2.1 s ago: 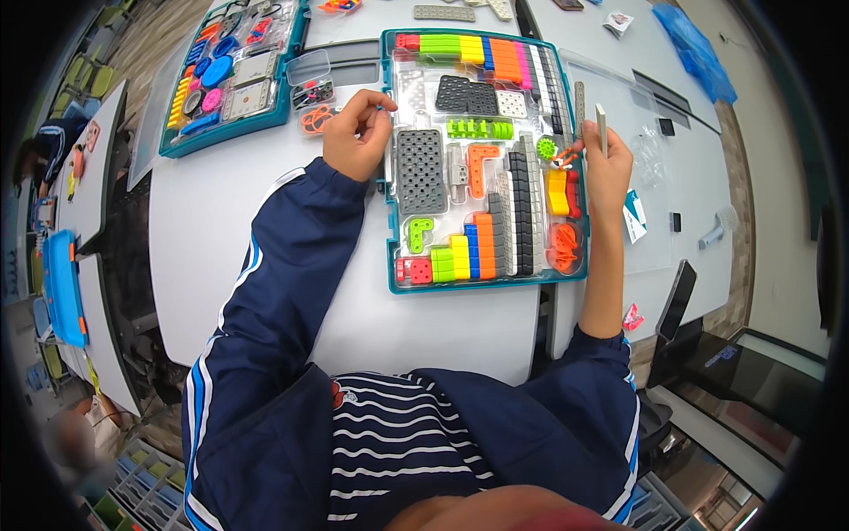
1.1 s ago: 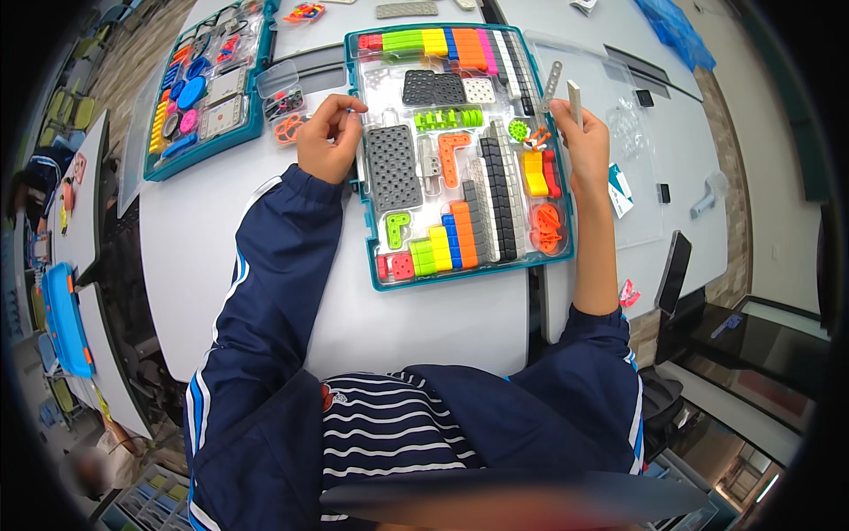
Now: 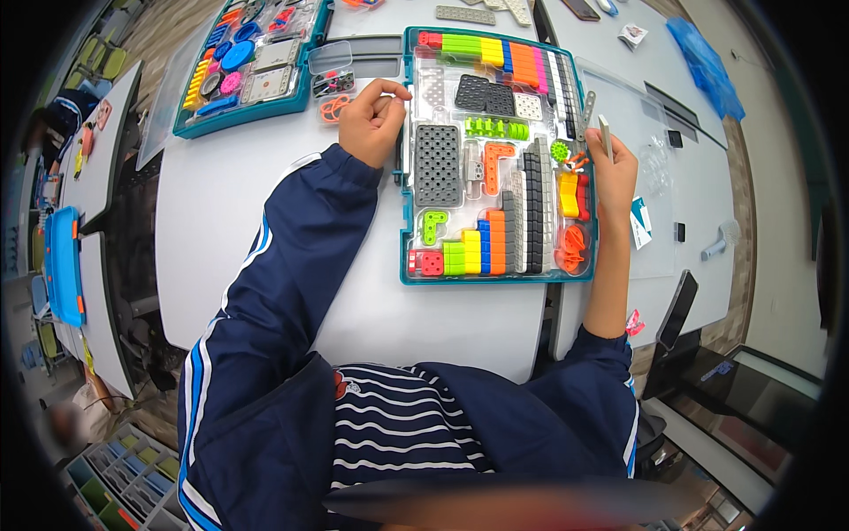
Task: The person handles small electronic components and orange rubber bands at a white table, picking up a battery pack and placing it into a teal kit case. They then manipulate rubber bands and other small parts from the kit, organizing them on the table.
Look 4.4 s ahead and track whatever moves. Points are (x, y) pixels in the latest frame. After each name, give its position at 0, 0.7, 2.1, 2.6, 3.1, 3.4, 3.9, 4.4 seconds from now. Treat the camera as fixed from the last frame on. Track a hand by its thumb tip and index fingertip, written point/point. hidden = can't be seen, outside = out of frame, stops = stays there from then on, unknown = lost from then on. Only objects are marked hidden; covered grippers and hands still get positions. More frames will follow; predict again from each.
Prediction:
gray and white perforated building strips: (598, 127) (580, 88) (488, 15) (417, 30) (378, 46) (384, 39) (620, 227) (601, 224)
left hand: (399, 103)/(405, 100) (407, 97)/(413, 93) (404, 78)/(423, 87) (359, 68)/(396, 58) (370, 69)/(379, 61) (364, 56)/(386, 53) (451, 201)/(472, 199) (434, 229)/(449, 215)
right hand: (591, 131)/(585, 131) (563, 98)/(573, 117) (456, 22)/(454, 22) (396, 51)/(411, 51) (389, 73)/(397, 67) (398, 71)/(412, 61) (587, 214)/(591, 213) (586, 221)/(593, 220)

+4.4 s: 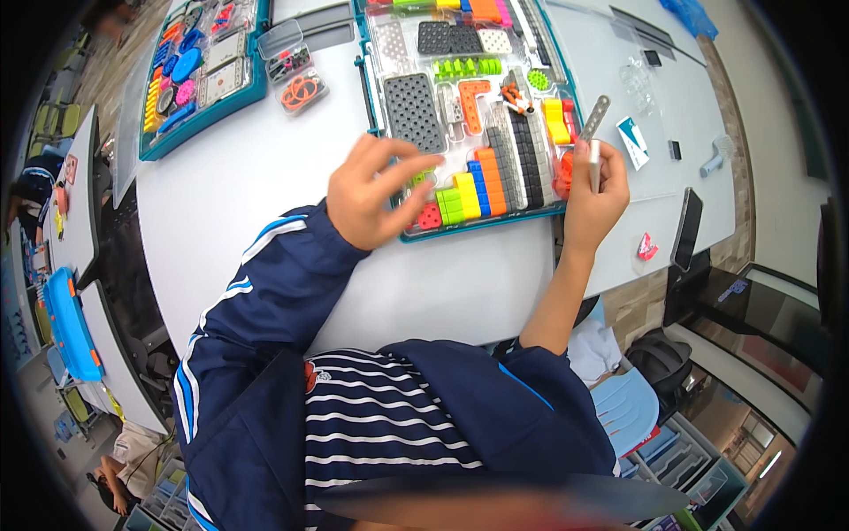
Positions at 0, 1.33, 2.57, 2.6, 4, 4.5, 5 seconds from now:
gray and white perforated building strips: (596, 149) (585, 151) (575, 158) (575, 159) (531, 186) (529, 189) (524, 190)
left hand: (423, 182)/(436, 163) (374, 33)/(362, 15) (375, 36)/(367, 18) (375, 36)/(367, 18) outside outside (507, 34)/(497, 8)
right hand: (579, 148)/(586, 145) (573, 152)/(577, 149) (571, 155)/(570, 156) (574, 152)/(570, 156) (519, 159)/(530, 157) (518, 161)/(526, 158) (515, 165)/(524, 162)

